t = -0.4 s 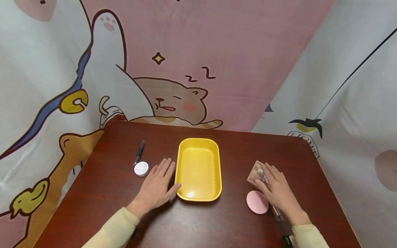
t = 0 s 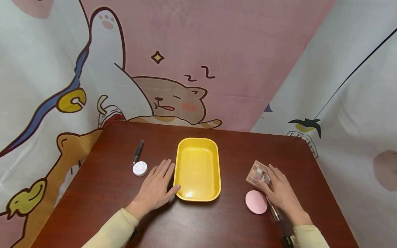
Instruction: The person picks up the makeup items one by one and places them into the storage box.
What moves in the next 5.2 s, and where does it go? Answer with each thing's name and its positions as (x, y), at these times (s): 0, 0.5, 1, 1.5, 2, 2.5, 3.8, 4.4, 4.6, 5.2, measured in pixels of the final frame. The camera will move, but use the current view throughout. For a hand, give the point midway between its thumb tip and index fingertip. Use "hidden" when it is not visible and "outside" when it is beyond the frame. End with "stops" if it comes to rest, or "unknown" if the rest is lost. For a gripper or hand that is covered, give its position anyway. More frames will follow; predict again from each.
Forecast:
square eyeshadow palette: (261, 176) (261, 176) (261, 176) (261, 176) (260, 176) (259, 176) (260, 174) (258, 173) (257, 172) (254, 170)
right hand: (267, 175) (273, 176) (272, 178) (271, 181) (272, 182) (272, 182) (275, 181) (273, 180) (272, 179) (270, 176)

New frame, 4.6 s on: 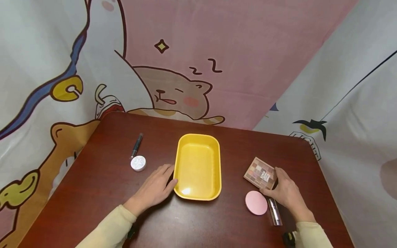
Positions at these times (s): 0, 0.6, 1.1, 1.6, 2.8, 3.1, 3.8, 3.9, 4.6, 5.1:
square eyeshadow palette: (261, 174) (259, 172) (256, 170) (254, 169) (248, 164) (245, 164) (239, 160) (238, 160) (232, 158) (228, 157)
right hand: (274, 180) (273, 178) (270, 175) (268, 174) (262, 169) (260, 168) (253, 164) (252, 164) (245, 162) (241, 160)

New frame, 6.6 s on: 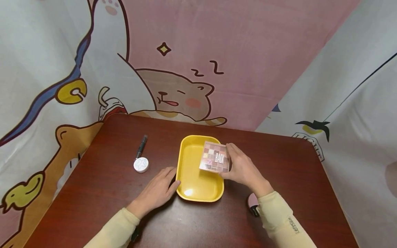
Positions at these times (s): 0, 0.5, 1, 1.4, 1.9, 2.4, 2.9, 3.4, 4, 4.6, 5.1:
square eyeshadow palette: (215, 158) (209, 158) (206, 160) (201, 159) (197, 159) stops
right hand: (227, 159) (220, 161) (218, 161) (213, 160) (210, 159) (208, 159) (207, 159) (206, 159) (206, 160) (206, 165) (206, 164)

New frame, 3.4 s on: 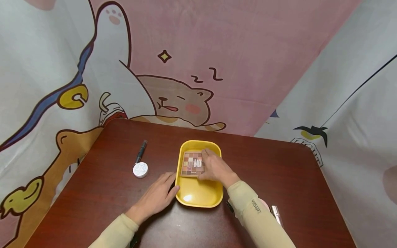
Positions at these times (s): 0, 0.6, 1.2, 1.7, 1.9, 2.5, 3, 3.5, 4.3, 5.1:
right hand: (205, 164) (205, 165) (205, 169) (205, 168) (205, 168) (205, 167) (205, 166) (206, 163) (223, 161) (237, 163)

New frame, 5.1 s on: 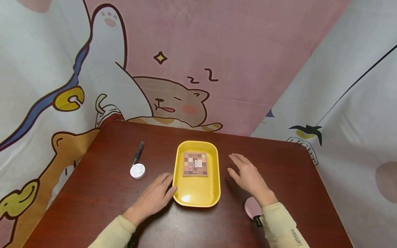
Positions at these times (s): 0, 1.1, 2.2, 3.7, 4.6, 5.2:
right hand: (233, 163) (248, 168) (260, 177) (261, 193) (259, 202) (257, 207)

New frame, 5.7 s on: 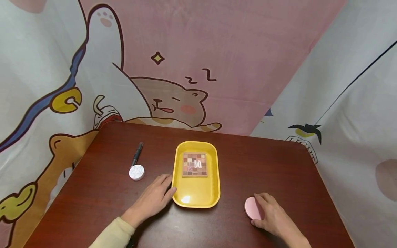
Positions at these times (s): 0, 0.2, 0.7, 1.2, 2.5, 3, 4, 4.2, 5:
round pink compact: (256, 208) (255, 208) (255, 206) (255, 202) (254, 196) (254, 194) (248, 187) (247, 186) (242, 182)
right hand: (258, 208) (258, 207) (258, 205) (258, 200) (257, 195) (257, 193) (251, 186) (249, 185) (245, 183)

